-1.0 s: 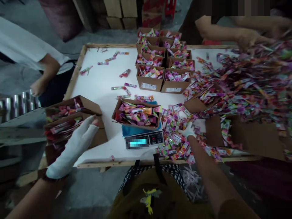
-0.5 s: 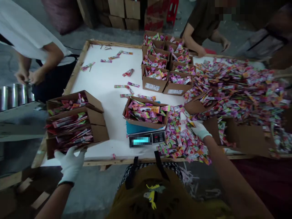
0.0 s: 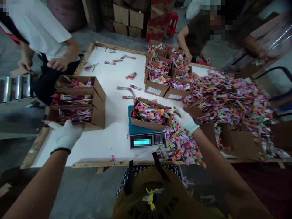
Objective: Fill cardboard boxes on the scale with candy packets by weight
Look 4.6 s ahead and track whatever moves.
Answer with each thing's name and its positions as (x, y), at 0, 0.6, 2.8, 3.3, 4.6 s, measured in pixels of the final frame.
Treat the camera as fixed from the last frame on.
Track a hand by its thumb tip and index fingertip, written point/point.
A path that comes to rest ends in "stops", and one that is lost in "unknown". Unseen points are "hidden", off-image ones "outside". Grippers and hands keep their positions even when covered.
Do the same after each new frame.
open cardboard candy box: (80, 86) (85, 77) hidden hidden hidden
open cardboard candy box: (78, 100) (79, 89) stops
open cardboard candy box: (75, 117) (73, 105) stops
open cardboard candy box: (152, 114) (147, 119) (80, 121) (79, 123) (79, 123)
open cardboard candy box: (179, 89) (179, 89) (149, 113) stops
left hand: (87, 125)/(73, 122) (138, 126)/(141, 129) (75, 130)/(77, 132) (99, 140)/(97, 137) (125, 144)/(124, 140)
right hand: (175, 114)/(173, 107) (175, 107)/(173, 104) (151, 123)/(150, 123) (172, 109)/(171, 109) (167, 138)/(168, 135)

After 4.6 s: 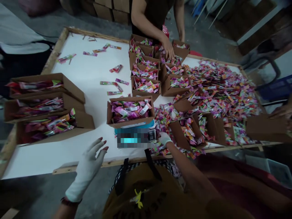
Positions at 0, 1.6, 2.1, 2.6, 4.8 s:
open cardboard candy box: (130, 112) (131, 113) (124, 122) (50, 161) (29, 161)
open cardboard candy box: (187, 133) (187, 133) (185, 133) (145, 111) (124, 132)
left hand: (106, 147)/(106, 143) (139, 117)/(138, 108) (121, 136)/(129, 137) (55, 174)/(68, 167) (100, 114)/(107, 105)
right hand: (155, 136)/(156, 133) (166, 136)/(166, 135) (188, 138)/(184, 138) (156, 124)/(152, 120) (184, 119)/(184, 113)

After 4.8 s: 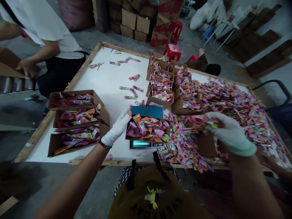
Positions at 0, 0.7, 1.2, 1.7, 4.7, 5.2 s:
open cardboard candy box: (148, 129) (149, 125) (148, 121) (148, 128) hidden hidden
open cardboard candy box: (188, 103) (188, 103) (188, 103) (188, 103) (153, 120) (153, 124)
left hand: (131, 111)/(132, 105) (134, 111)/(133, 104) (134, 105)/(136, 101) (127, 111)/(125, 101) unknown
right hand: (202, 124)/(202, 119) (142, 126)/(146, 119) (169, 115)/(172, 112) (190, 129)/(194, 119) (152, 133)/(153, 132) (170, 121)/(164, 113)

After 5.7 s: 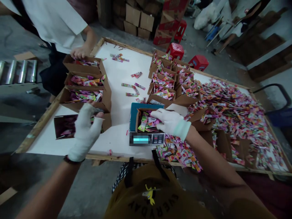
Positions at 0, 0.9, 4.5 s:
open cardboard candy box: (154, 121) (88, 117) (88, 117)
right hand: (157, 124)/(150, 116) (198, 131)/(197, 118) (181, 118)/(181, 108)

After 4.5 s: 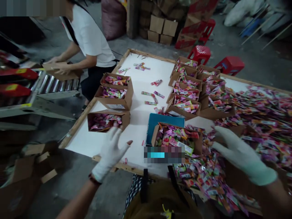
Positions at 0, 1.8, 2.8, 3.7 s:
open cardboard candy box: (183, 108) (174, 132) (178, 136) (178, 136)
left hand: (128, 140)/(119, 126) (93, 128)/(94, 130) (148, 131)/(147, 127) (136, 142)/(136, 141)
right hand: (212, 142)/(211, 128) (180, 146)/(173, 140) (187, 132)/(179, 127) (233, 156)/(230, 148)

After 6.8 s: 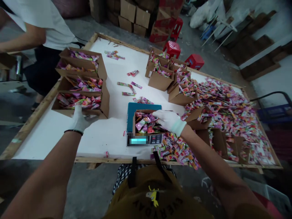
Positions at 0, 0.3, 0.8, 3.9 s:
left hand: (80, 102)/(88, 107) (106, 124)/(110, 128) (116, 134)/(117, 137) (118, 121)/(119, 121)
right hand: (157, 120)/(151, 116) (154, 121)/(148, 119) (199, 127)/(196, 121) (200, 132)/(197, 128)

